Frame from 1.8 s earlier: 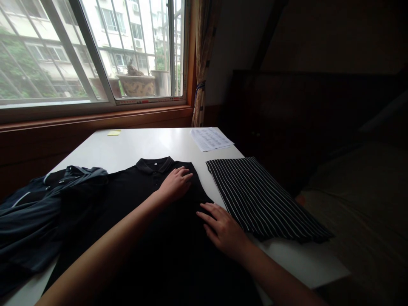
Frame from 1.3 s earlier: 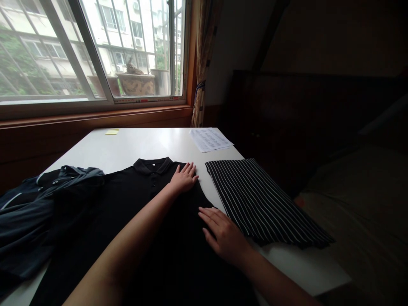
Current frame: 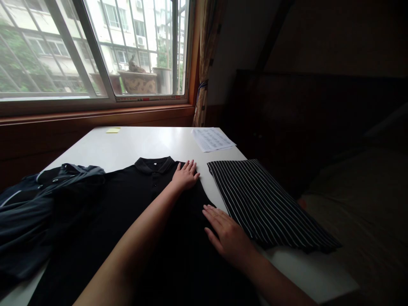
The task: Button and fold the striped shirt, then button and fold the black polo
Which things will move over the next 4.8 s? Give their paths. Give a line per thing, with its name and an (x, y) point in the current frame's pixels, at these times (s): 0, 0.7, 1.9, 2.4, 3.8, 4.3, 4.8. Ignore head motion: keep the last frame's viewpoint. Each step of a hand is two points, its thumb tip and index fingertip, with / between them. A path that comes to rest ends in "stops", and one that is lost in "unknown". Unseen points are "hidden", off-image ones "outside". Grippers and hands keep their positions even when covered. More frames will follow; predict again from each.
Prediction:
black polo shirt: (153, 234) (154, 235) (161, 230) (161, 231) (161, 234) (161, 232) (161, 229)
left hand: (199, 174)/(197, 164) (189, 176)/(194, 173) (198, 173)/(202, 167) (198, 176)/(201, 168) (179, 191)/(184, 177) (205, 185)/(206, 173) unknown
right hand: (210, 228)/(201, 211) (210, 228)/(201, 212) (219, 219)/(212, 209) (220, 219)/(212, 207) (219, 225)/(206, 218) stops

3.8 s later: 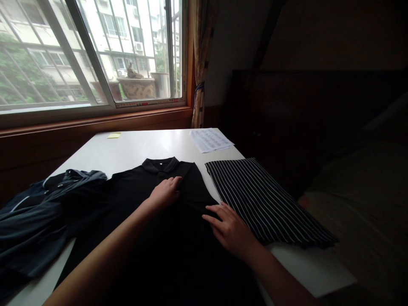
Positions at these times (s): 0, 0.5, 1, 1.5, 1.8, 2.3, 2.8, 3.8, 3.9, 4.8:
left hand: (177, 191)/(182, 178) (203, 185)/(204, 174) unknown
right hand: (216, 224)/(203, 217) (216, 224)/(203, 217) (214, 222)/(204, 214) (212, 223)/(202, 212) (212, 223)/(202, 212) (213, 223)/(203, 213) (213, 223)/(202, 211) (209, 223)/(199, 211) (204, 223)/(192, 212) (106, 234)/(102, 222)

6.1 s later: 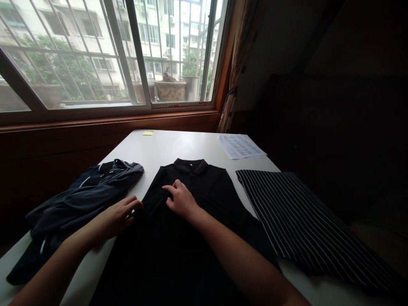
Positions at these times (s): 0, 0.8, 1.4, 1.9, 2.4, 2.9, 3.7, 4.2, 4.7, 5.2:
left hand: (133, 215)/(142, 212) (128, 217)/(132, 217) (135, 227)/(145, 221) (141, 225)/(152, 219) (145, 218)/(154, 204) (150, 225)/(153, 203) (150, 226)/(155, 205) (153, 228)/(160, 208) (152, 230)/(161, 213) (144, 220)/(155, 210)
right hand: (168, 198)/(163, 187) (152, 217)/(154, 215) (161, 172)/(162, 164) (156, 170)/(156, 163) (159, 172)/(157, 170) (150, 186)/(152, 175) (152, 186)/(150, 173) (160, 177)/(166, 167) stops

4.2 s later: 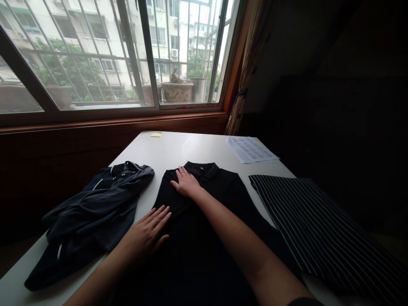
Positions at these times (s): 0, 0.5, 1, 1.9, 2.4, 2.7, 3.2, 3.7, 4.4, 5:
black polo shirt: (196, 236) (196, 236) (197, 237) (197, 238) (197, 239) (197, 240) (197, 239) (197, 242) (201, 250) (204, 256)
left hand: (167, 235)/(174, 214) (166, 237)/(175, 220) (159, 227)/(170, 216) (166, 237)/(172, 213) (162, 231)/(170, 216) (159, 227)/(164, 225) (159, 228)/(162, 228) stops
right hand: (171, 181)/(176, 170) (170, 181)/(176, 169) (171, 181)/(174, 170) (167, 183)/(165, 174) (168, 184)/(166, 177) (166, 189)/(163, 183) (163, 188)/(163, 178) (165, 193)/(165, 182) (182, 223)/(179, 204) (239, 191)/(235, 190)

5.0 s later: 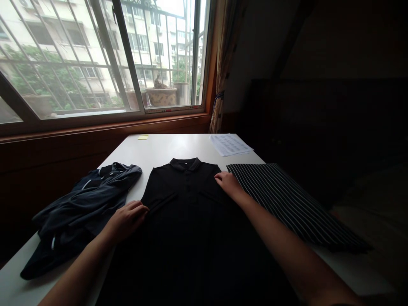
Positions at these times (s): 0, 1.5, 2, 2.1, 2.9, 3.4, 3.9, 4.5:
right hand: (216, 178)/(214, 178) (213, 178)/(214, 180) (219, 170)/(219, 170) (219, 170)/(220, 170) (213, 177)/(211, 180) (216, 171)/(216, 172) (227, 166)/(225, 164) (209, 178)/(210, 171)

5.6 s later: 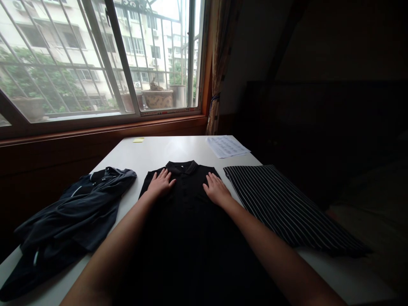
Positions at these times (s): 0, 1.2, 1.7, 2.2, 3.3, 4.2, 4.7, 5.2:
crumpled blue-gray shirt: (76, 216) (76, 216) (76, 216) (76, 216) (76, 216) (76, 216) (67, 218) (63, 216)
left hand: (175, 180)/(172, 173) (171, 180)/(166, 171) (169, 177)/(167, 170) (164, 194)/(164, 183) (160, 188)/(155, 178) (153, 187)/(152, 176) (121, 186)/(119, 173) (122, 188)/(121, 173)

